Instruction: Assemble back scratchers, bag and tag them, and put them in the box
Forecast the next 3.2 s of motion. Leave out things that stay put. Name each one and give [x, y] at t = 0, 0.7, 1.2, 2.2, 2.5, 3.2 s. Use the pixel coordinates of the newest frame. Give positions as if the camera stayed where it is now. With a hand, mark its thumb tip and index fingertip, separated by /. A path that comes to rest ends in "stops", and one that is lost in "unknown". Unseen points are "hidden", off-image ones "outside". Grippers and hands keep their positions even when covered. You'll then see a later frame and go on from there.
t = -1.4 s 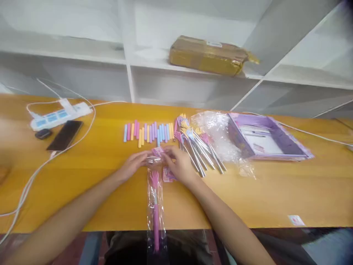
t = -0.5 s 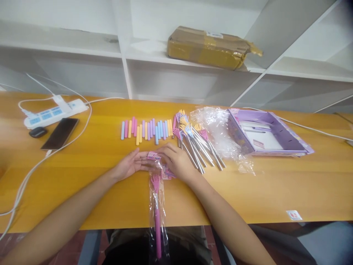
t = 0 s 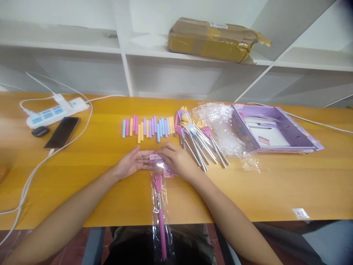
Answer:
pink back scratcher in clear bag: [160, 208] [160, 205] [159, 200] [161, 192] [164, 194] [163, 198]
left hand: [139, 144]/[158, 153] [140, 144]/[157, 151] [137, 143]/[155, 147] [147, 149]/[150, 148] [149, 151]/[151, 153] [154, 158]/[151, 155]
right hand: [161, 154]/[154, 153] [160, 157]/[155, 157] [158, 159]/[152, 152] [152, 164]/[153, 143] [153, 166]/[151, 146] [155, 156]/[158, 160]

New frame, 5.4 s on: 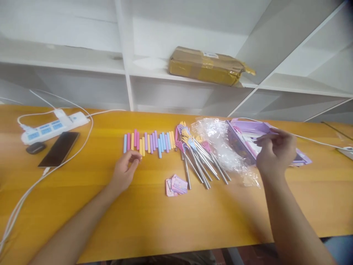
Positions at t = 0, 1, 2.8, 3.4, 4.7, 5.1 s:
blue handle grip: [125, 144] [125, 144] [144, 153] [159, 171] [162, 173] [159, 171]
telescopic scratcher shaft with blue claw: [202, 158] [202, 158] [225, 162] [208, 173] [202, 166] [198, 167]
left hand: [138, 158]/[140, 158] [126, 150]/[126, 146] [131, 153]/[132, 159] [147, 165]/[146, 175] [152, 173]/[152, 179] [149, 169]/[150, 176]
right hand: [265, 139]/[271, 130] [204, 159]/[205, 159] [223, 152]/[218, 161] [207, 168]/[203, 172] [215, 157]/[204, 158] [226, 150]/[220, 156]

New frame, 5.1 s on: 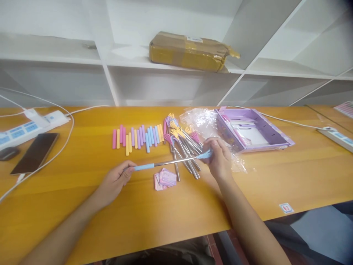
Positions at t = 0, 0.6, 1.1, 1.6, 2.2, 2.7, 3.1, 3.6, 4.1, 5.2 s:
blue handle grip: [143, 167] [138, 167] [141, 173] [143, 177] [143, 178] [142, 183] [139, 213] [121, 218] [34, 214] [103, 224]
telescopic scratcher shaft with blue claw: [183, 160] [179, 163] [173, 169] [170, 173] [170, 175] [168, 182] [166, 214] [162, 217] [178, 200] [177, 201]
left hand: [133, 167]/[136, 173] [137, 169]/[134, 172] [139, 173]/[137, 176] [142, 178]/[140, 179] [143, 178]/[142, 182] [139, 185]/[137, 187] [142, 219]/[150, 212] [145, 216]/[149, 210] [58, 212]/[71, 204] [113, 224]/[115, 215]
right hand: [210, 140]/[205, 146] [199, 147]/[193, 150] [185, 155]/[180, 153] [179, 160]/[172, 158] [176, 162]/[169, 159] [183, 180]/[174, 178] [179, 221]/[172, 218] [180, 219]/[168, 216] [269, 190]/[263, 190] [229, 193]/[222, 189]

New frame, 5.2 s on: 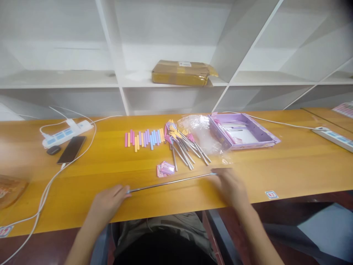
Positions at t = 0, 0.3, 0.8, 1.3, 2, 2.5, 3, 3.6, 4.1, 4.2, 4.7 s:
blue handle grip: [121, 193] [148, 187] [150, 187] [149, 188] [99, 180] [95, 187] [91, 179] [146, 180] [146, 179] [146, 179] [146, 184]
telescopic scratcher shaft with blue claw: [174, 181] [166, 185] [166, 185] [165, 186] [171, 172] [168, 178] [168, 173] [165, 179] [162, 177] [163, 177] [160, 181]
left hand: [128, 193]/[129, 189] [156, 187]/[153, 183] [156, 188]/[156, 187] [158, 189]/[152, 192] [99, 176]/[101, 179] [96, 182]/[96, 188] [93, 175]/[93, 182] [143, 180]/[145, 185] [146, 180]/[147, 181] [147, 180]/[148, 181] [148, 182]/[147, 186]
right hand: [215, 177]/[209, 174] [177, 184]/[166, 182] [175, 186]/[168, 183] [172, 186]/[169, 186] [232, 167]/[225, 165] [231, 172]/[229, 169] [234, 171]/[229, 168] [182, 177]/[173, 173] [171, 179]/[166, 177] [172, 179]/[167, 176] [167, 180]/[164, 179]

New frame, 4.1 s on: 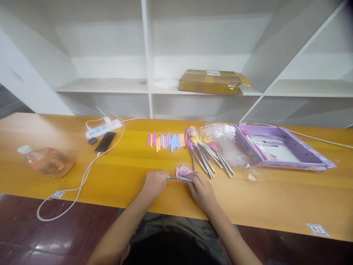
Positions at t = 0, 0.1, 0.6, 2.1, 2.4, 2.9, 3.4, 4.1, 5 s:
blue handle grip: [164, 177] [164, 177] [163, 181] [168, 169] [150, 161] [131, 158] [130, 156] [165, 168] [169, 168]
telescopic scratcher shaft with blue claw: [180, 178] [181, 178] [178, 182] [186, 171] [190, 164] [214, 165] [217, 164] [183, 168] [185, 167]
left hand: [163, 178]/[164, 180] [165, 178]/[166, 179] [166, 180]/[164, 184] [166, 167]/[170, 168] [148, 161]/[155, 161] [132, 159]/[135, 160] [128, 156]/[133, 158] [162, 169]/[164, 175] [168, 169]/[172, 167]
right hand: [189, 181]/[184, 178] [190, 181]/[185, 177] [185, 182]/[182, 180] [201, 171]/[194, 170] [227, 167]/[222, 166] [288, 173]/[285, 171] unknown

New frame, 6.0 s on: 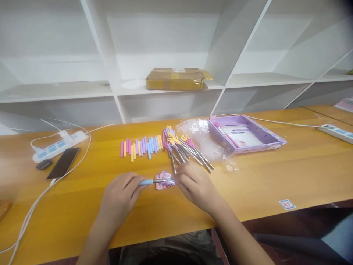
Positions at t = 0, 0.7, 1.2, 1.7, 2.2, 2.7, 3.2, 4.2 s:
blue handle grip: [142, 183] [92, 182] [85, 188] [97, 205] [145, 180] [146, 181] [145, 185] [144, 185]
telescopic scratcher shaft with blue claw: [165, 180] [198, 167] [198, 167] [193, 175] [168, 174] [168, 174] [167, 178] [147, 164]
left hand: [144, 183]/[145, 182] [97, 179]/[91, 183] [90, 187]/[81, 195] [101, 200]/[99, 203] [145, 183]/[141, 188] [145, 183]/[147, 184] [145, 187]/[148, 187] [156, 183]/[155, 176]
right hand: [177, 177]/[175, 184] [267, 153]/[274, 152] unknown

